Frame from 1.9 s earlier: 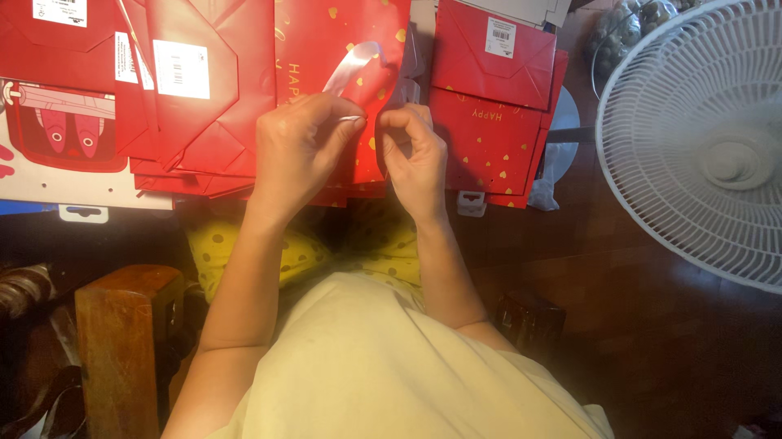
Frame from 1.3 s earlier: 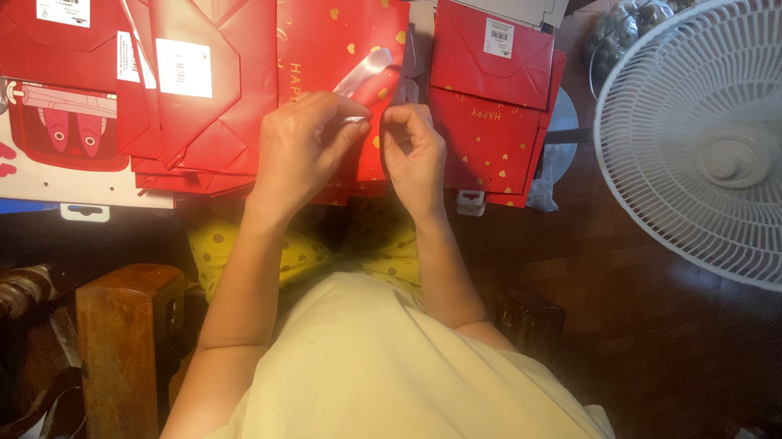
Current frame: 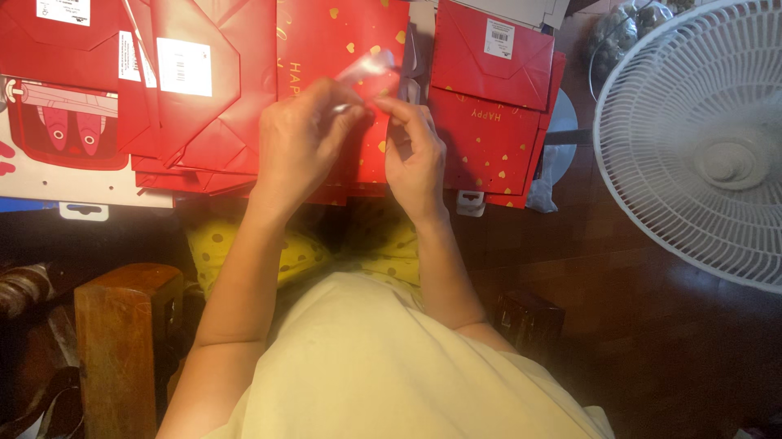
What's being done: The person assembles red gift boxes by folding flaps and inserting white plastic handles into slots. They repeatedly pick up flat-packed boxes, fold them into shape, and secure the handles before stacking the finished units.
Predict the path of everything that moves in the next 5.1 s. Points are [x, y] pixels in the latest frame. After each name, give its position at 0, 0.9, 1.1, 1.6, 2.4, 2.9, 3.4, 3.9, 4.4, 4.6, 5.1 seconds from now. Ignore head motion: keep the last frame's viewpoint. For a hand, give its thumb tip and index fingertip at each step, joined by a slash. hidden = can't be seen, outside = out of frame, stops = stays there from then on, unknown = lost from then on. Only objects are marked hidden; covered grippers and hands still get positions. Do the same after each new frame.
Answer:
white satin ribbon handle: [357, 73] [260, 109] [258, 113] [258, 119] [262, 118] [262, 121] stops
left hand: [358, 108]/[351, 100] [374, 61]/[366, 56] [361, 50]/[352, 52] [351, 51]/[343, 53] [362, 57]/[355, 58] [365, 61]/[357, 61] [364, 65]/[358, 62] [369, 70]/[359, 67] [364, 69]/[355, 69] [362, 67]/[354, 68] [368, 70]/[363, 61]
right hand: [390, 134]/[382, 101] [392, 131]/[394, 95] [407, 106]/[417, 76] [370, 63]/[374, 39] [378, 68]/[381, 55] [380, 70]/[385, 56] [383, 68]/[384, 64] [386, 72]/[384, 76] [381, 68]/[384, 66] [378, 76]/[379, 70] [385, 69]/[381, 65]

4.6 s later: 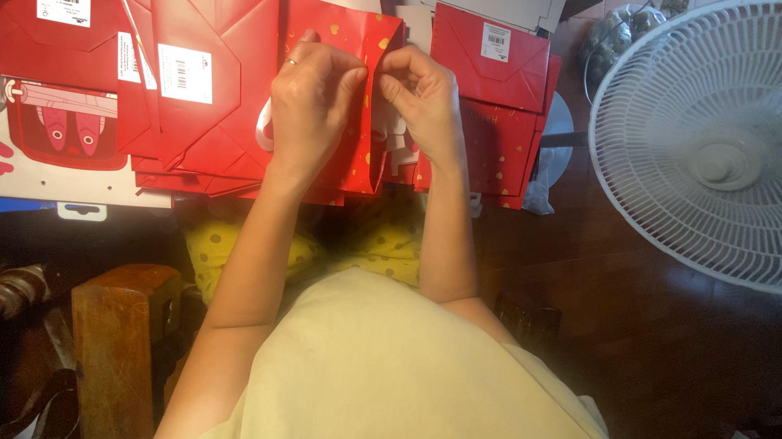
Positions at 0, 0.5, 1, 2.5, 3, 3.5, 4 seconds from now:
white satin ribbon handle: [262, 127] [261, 127] [263, 127] hidden outside hidden hidden
left hand: [360, 69]/[353, 69] [366, 71]/[361, 62] [359, 71]/[353, 68] [221, 98]/[216, 81] outside [86, 88]/[40, 33] [278, 146]/[212, 64]
right hand: [376, 77]/[377, 71] [383, 70]/[379, 66] [376, 78]/[380, 74] [250, 89]/[240, 74] unknown

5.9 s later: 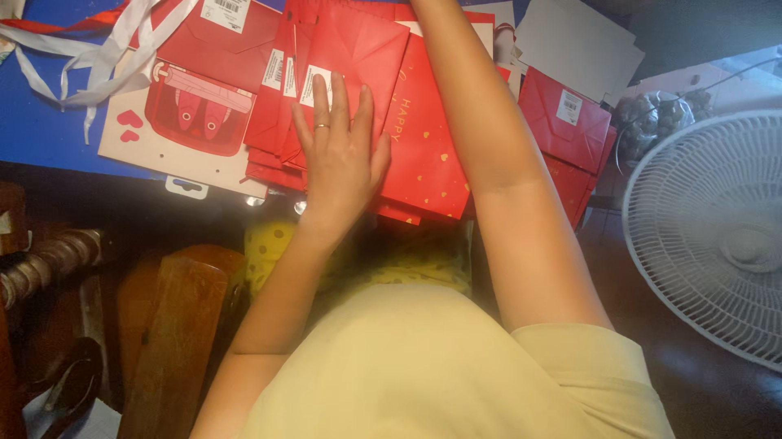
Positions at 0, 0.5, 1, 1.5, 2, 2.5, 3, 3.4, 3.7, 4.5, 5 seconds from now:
red Valentine's gift bag with gold hearts: [397, 112] [396, 111] [395, 106] [394, 110] [418, 91] [386, 88] [391, 91] [383, 97] [376, 98] [372, 99] [369, 101]
white satin ribbon handle: hidden hidden hidden hidden [510, 170] [484, 148] [508, 175] [446, 98] [452, 93] [442, 93] [431, 92]
left hand: [385, 138]/[363, 88] [386, 137]/[366, 89] [403, 148]/[391, 97] [455, 199]/[464, 160] [443, 189]/[464, 187] [475, 163]/[466, 149] [492, 194]/[491, 184] [461, 125]/[452, 64] [478, 141]/[487, 105] [455, 121]/[451, 120] [445, 112]/[449, 97]

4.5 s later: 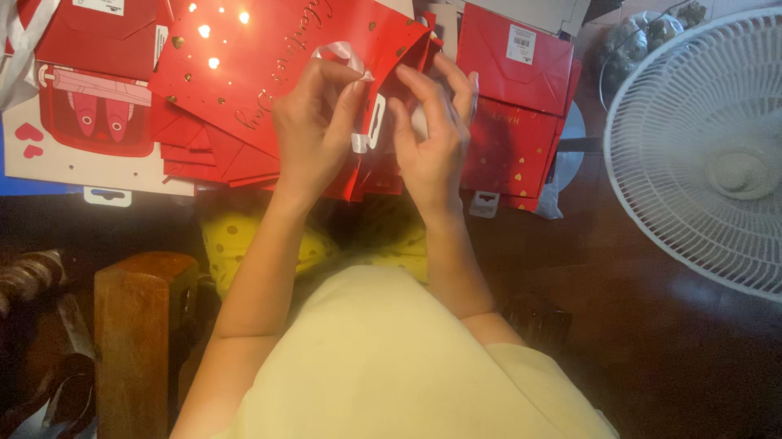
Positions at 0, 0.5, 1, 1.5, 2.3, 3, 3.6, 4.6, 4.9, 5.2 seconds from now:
white satin ribbon handle: [335, 51] [322, 52] [317, 56] [321, 49] [319, 47] [312, 49] [308, 46] [313, 135] [329, 103] [304, 71]
left hand: [358, 82]/[355, 82] [344, 73]/[346, 54] [349, 74]/[349, 65] [356, 74]/[354, 61] [349, 73]/[351, 75] [346, 71]/[340, 76] [334, 65]/[327, 71] [356, 124]/[330, 73] [381, 164]/[360, 121] [349, 113]/[339, 109]
right hand: [393, 105]/[399, 77] [363, 81]/[366, 64] [371, 87]/[381, 80] [375, 87]/[381, 79] [379, 85]/[385, 83] [374, 86]/[383, 81] [365, 87]/[376, 85] [384, 108]/[394, 86] [387, 108]/[391, 89] [380, 116]/[383, 99]

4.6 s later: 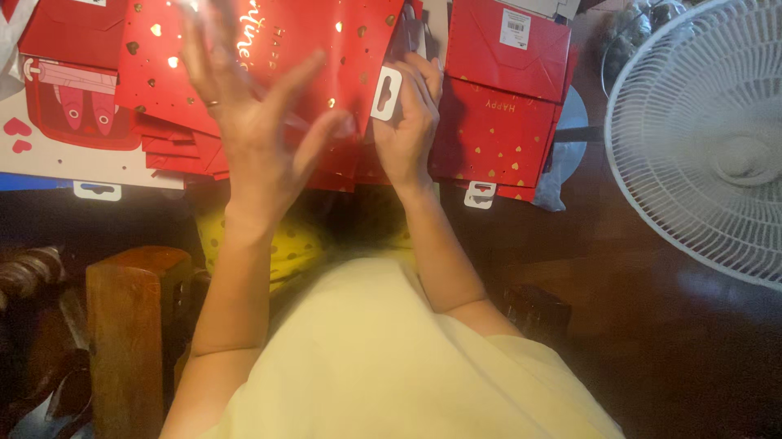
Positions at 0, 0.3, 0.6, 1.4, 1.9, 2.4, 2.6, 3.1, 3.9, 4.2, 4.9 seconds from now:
red Valentine's gift bag with gold hearts: [263, 51] [257, 54] [254, 50] [253, 44] [253, 45] [245, 50] [223, 45] [209, 69] [200, 58] [229, 55] [270, 34]
white satin ribbon handle: [293, 119] [311, 88] [284, 55] [284, 43] [288, 50] [295, 59] [257, 58] outside hidden hidden hidden
left hand: [338, 108]/[308, 54] [366, 151]/[344, 106] [332, 98]/[322, 94] [329, 98]/[327, 80] [323, 95]/[317, 87] [331, 111]/[326, 98] [315, 108]/[308, 99] outside [231, 108]/[189, 49] [366, 132]/[294, 41] [260, 84]/[261, 69]
right hand: [371, 93]/[380, 70] [373, 93]/[376, 74] [365, 101]/[368, 84] [354, 100]/[360, 93] [354, 107]/[365, 100] [349, 111]/[357, 88] [333, 111]/[341, 104] outside [238, 110]/[227, 55] [364, 73]/[371, 21] [324, 142]/[308, 108]

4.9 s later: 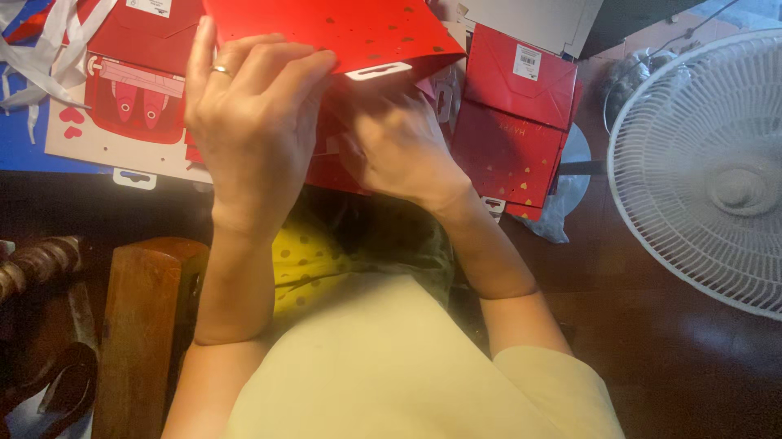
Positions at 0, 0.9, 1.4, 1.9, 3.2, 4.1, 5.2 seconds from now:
red Valentine's gift bag with gold hearts: [330, 34] [335, 45] [357, 8] [395, 31] [340, 27] [346, 66] [355, 90]
left hand: [316, 75]/[322, 61] [342, 86]/[351, 73] unknown
right hand: [355, 140]/[345, 108] [400, 101]/[384, 68] outside outside [573, 26]/[571, 27] [447, 79]/[478, 18] [431, 73]/[436, 46]

